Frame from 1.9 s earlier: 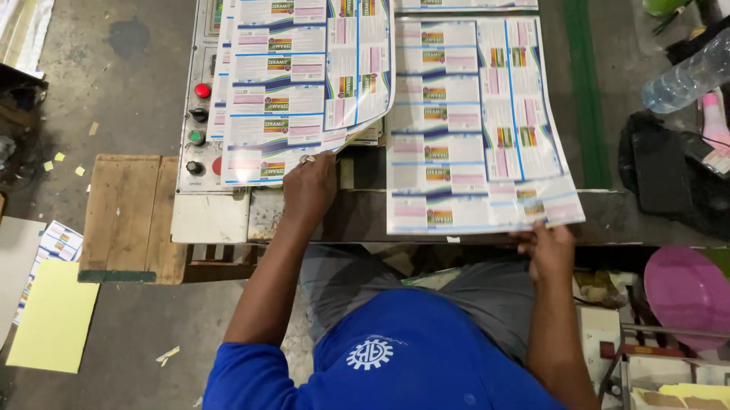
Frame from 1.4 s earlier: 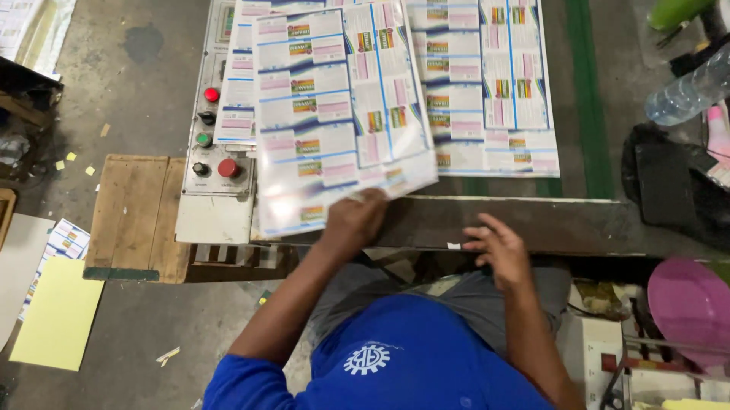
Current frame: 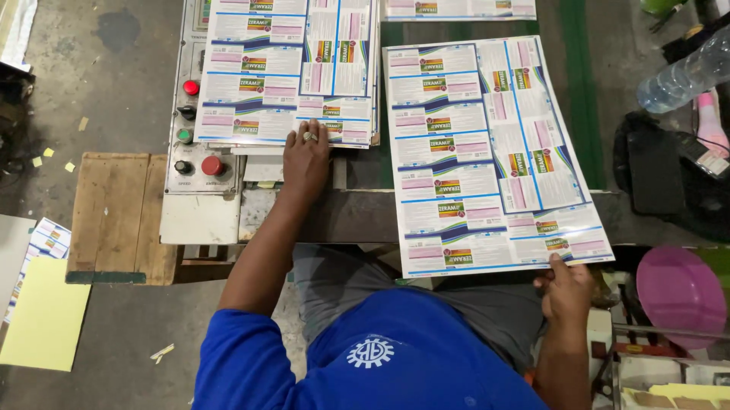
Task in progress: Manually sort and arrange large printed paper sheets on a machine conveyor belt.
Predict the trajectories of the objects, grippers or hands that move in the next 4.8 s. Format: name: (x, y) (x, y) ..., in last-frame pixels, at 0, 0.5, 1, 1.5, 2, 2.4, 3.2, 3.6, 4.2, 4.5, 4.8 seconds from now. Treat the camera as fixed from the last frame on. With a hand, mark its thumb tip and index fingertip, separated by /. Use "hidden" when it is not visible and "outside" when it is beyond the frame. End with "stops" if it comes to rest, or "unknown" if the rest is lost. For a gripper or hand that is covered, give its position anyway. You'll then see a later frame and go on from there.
printed label sheet: (485, 154) (473, 108) (471, 22) outside outside outside hidden hidden hidden hidden hidden
printed label sheet: (291, 55) (294, 55) (298, 41) (345, 57) (439, 98) (465, 103) outside outside outside outside hidden
printed label sheet: hidden hidden hidden (244, 9) (244, 9) (279, 35) (282, 52) (373, 108) (489, 142) (471, 132) (465, 71)
printed label sheet: hidden hidden hidden hidden hidden hidden hidden (244, 42) (244, 42) (260, 64) (254, 62)
left hand: (326, 145)/(320, 124) (317, 147)/(319, 139) (319, 148)/(319, 141) (392, 188)/(395, 166) (356, 156)/(353, 149) (323, 154)/(324, 134) (335, 155)/(335, 143) (434, 211)/(429, 187) (335, 150)/(321, 126) (321, 145)/(321, 136) (321, 148)/(321, 139)
right hand: (555, 255)/(553, 249) (523, 207)/(518, 202) (512, 108)/(510, 104) (435, 192)/(432, 168) (512, 206)/(510, 199) (534, 214)/(530, 208) (499, 145)/(497, 143) (456, 189)/(451, 184) (553, 234)/(554, 226) (532, 218)/(532, 213) (525, 143)/(526, 136)

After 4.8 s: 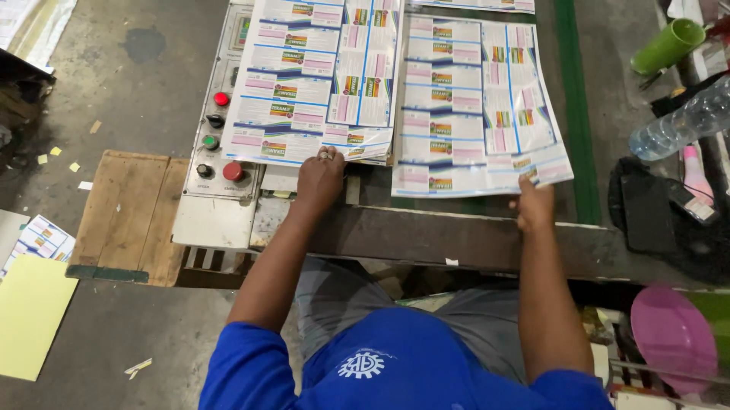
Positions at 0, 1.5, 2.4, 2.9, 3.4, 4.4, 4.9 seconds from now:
printed label sheet: (477, 105) (489, 22) hidden hidden hidden hidden hidden
printed label sheet: (316, 71) (436, 130) (477, 66) (478, 10) (478, 10) hidden hidden
printed label sheet: hidden (300, 66) (319, 68) (326, 68) (448, 133) (484, 54) (485, 30)
printed label sheet: hidden hidden hidden hidden (308, 65) (331, 69) (388, 130)
left hand: (335, 163)/(336, 156) (373, 171)/(372, 156) (337, 169)/(327, 153) (338, 149)/(341, 138) (370, 186)/(372, 166) (341, 165)/(346, 156) (435, 230)/(441, 211)
right hand: (522, 177)/(523, 171) (509, 225)/(505, 221) (518, 137)/(514, 132) (458, 180)/(455, 170) (496, 221)/(497, 212) (510, 149)/(504, 145) (442, 218)/(437, 211)

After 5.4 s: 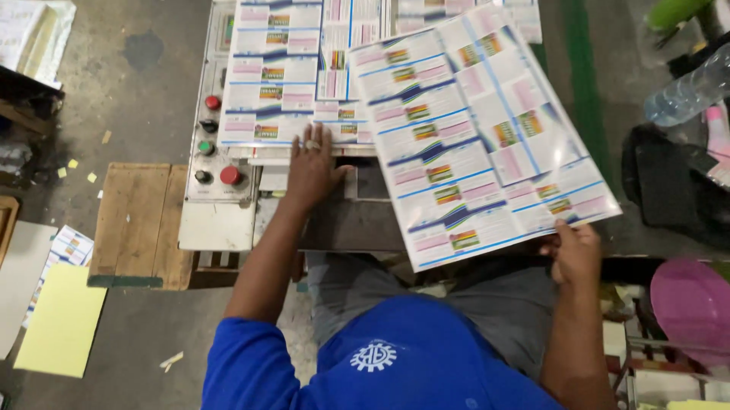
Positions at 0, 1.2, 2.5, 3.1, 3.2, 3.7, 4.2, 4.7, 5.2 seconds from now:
printed label sheet: (473, 137) (473, 42) hidden hidden hidden hidden hidden hidden hidden
printed label sheet: (302, 59) (298, 77) (483, 122) (487, 46) (487, 46) (487, 46) (487, 46) hidden hidden
printed label sheet: hidden hidden (308, 74) (326, 96) (351, 115) (440, 133) (481, 128) (470, 102) (471, 32)
printed label sheet: hidden hidden hidden (239, 67) (239, 67) (239, 67) (306, 67) (305, 65) (323, 82)
left hand: (350, 167)/(324, 128) (326, 163)/(325, 142) (329, 157)/(327, 143) (356, 179)/(361, 162) (392, 201)/(395, 183) (358, 159)/(355, 138) (335, 158)/(325, 139) (323, 153)/(325, 144) (354, 172)/(355, 156)
right hand: (559, 220)/(556, 216) (511, 183)/(519, 171) (530, 208)/(526, 202) (481, 190)/(481, 178) (452, 202)/(448, 190) (517, 207)/(513, 200) (534, 213)/(529, 206) (521, 176)/(517, 169) (466, 196)/(462, 184)

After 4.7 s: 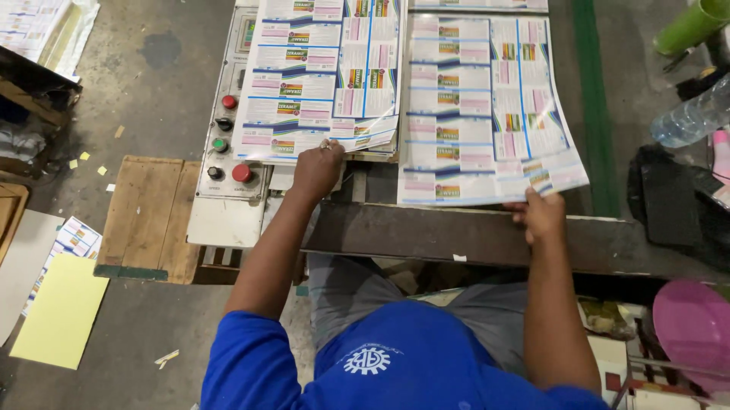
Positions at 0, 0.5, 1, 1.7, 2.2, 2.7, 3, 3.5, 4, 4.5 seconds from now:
printed label sheet: (485, 109) (492, 41) (492, 41) (492, 41) hidden hidden hidden hidden hidden hidden
printed label sheet: (324, 68) (344, 84) (428, 139) (495, 135) (482, 84) (499, 43) (499, 43) (499, 43) hidden hidden
printed label sheet: hidden (313, 65) (313, 65) (313, 65) (316, 64) (389, 128) (438, 138) (507, 154) (485, 108) (597, 20)
printed label sheet: hidden hidden hidden hidden hidden (291, 64) (291, 64) (291, 64) (325, 72) (403, 132)
left hand: (333, 156)/(337, 147) (364, 175)/(366, 159) (412, 198)/(403, 176) (356, 157)/(343, 132) (337, 139)/(341, 136) (437, 227)/(440, 202) (393, 181)/(387, 163) (355, 160)/(343, 138) (343, 152)/(344, 152) (435, 225)/(441, 201)
right hand: (528, 186)/(524, 180) (473, 204)/(470, 192) (491, 215)/(486, 209) (546, 220)/(545, 212) (532, 168)/(524, 166) (450, 216)/(439, 212) (514, 222)/(511, 214) (570, 257)/(564, 254) (535, 190)/(531, 186) (463, 226)/(458, 214)

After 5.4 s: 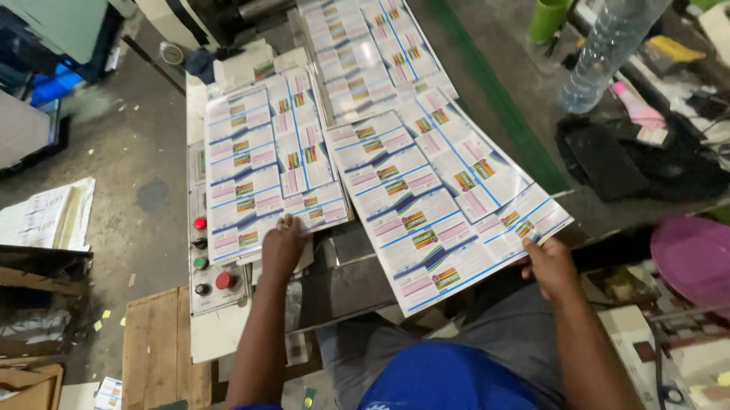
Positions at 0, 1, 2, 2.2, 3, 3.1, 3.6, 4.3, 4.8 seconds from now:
printed label sheet: (439, 194) (408, 128) (425, 97) (425, 97) hidden hidden hidden hidden hidden
printed label sheet: (271, 157) (282, 180) (392, 185) (410, 186) (376, 138) (351, 129) (351, 129) (351, 129) hidden
printed label sheet: hidden hidden (264, 164) (264, 164) (272, 183) (276, 194) (338, 207) (411, 190) (390, 160)
printed label sheet: hidden hidden hidden hidden hidden hidden (230, 183) (264, 171) (270, 186)
left hand: (309, 236)/(295, 223) (316, 250)/(317, 239) (326, 225)/(301, 202) (316, 235)/(298, 214) (316, 251)/(317, 244) (328, 259)/(325, 248) (393, 252)/(387, 235) (292, 229)/(294, 226) (299, 248)/(299, 245)
right hand: (526, 240)/(519, 243) (466, 173)/(464, 174) (522, 241)/(518, 234) (540, 252)/(537, 245) (470, 182)/(468, 176) (463, 203)/(467, 193) (454, 248)/(450, 242) (537, 255)/(534, 249) (491, 206)/(488, 198)

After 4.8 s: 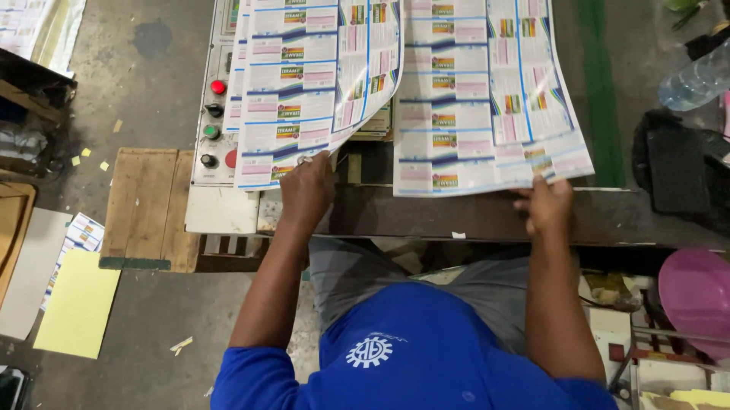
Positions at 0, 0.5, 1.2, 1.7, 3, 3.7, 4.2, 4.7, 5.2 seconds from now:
printed label sheet: (485, 91) (478, 19) (478, 19) (478, 19) hidden hidden hidden hidden hidden
printed label sheet: (317, 80) (347, 110) (484, 137) (485, 121) (478, 12) (478, 12) hidden hidden hidden
printed label sheet: hidden (244, 47) (244, 47) (308, 60) (470, 142) (483, 127) (487, 62) stops
printed label sheet: hidden hidden hidden hidden (303, 49) (318, 61) (347, 96) (402, 129) (510, 137)
left hand: (327, 163)/(327, 158) (376, 193)/(375, 181) (360, 145)/(340, 114) (328, 143)/(328, 138) (362, 145)/(341, 110) (346, 132)/(341, 139) (386, 188)/(387, 173) (395, 172)/(394, 153) (358, 150)/(341, 119)
right hand: (537, 174)/(536, 164) (475, 186)/(473, 174) (555, 225)/(551, 219) (531, 218)/(526, 211) (559, 222)/(559, 215) (543, 214)/(542, 207) (490, 212)/(482, 204) (493, 206)/(487, 202) (584, 235)/(578, 229)

